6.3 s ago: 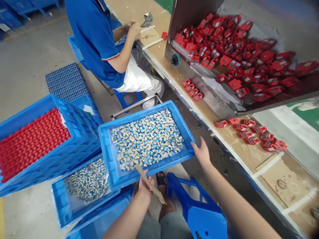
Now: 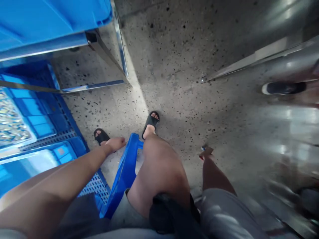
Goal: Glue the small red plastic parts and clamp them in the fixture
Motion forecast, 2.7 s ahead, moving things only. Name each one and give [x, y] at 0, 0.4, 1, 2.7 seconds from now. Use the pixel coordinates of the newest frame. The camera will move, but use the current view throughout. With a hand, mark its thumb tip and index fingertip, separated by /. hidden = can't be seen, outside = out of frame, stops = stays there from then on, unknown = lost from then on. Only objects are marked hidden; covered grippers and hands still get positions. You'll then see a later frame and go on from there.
brown cardboard piece: hidden [184, 128] [143, 93] outside
small blue-and-white part: hidden [178, 121] [132, 88] hidden
left hand: [125, 142]/[122, 145] [130, 129]/[130, 131] [120, 124]/[123, 122] unknown

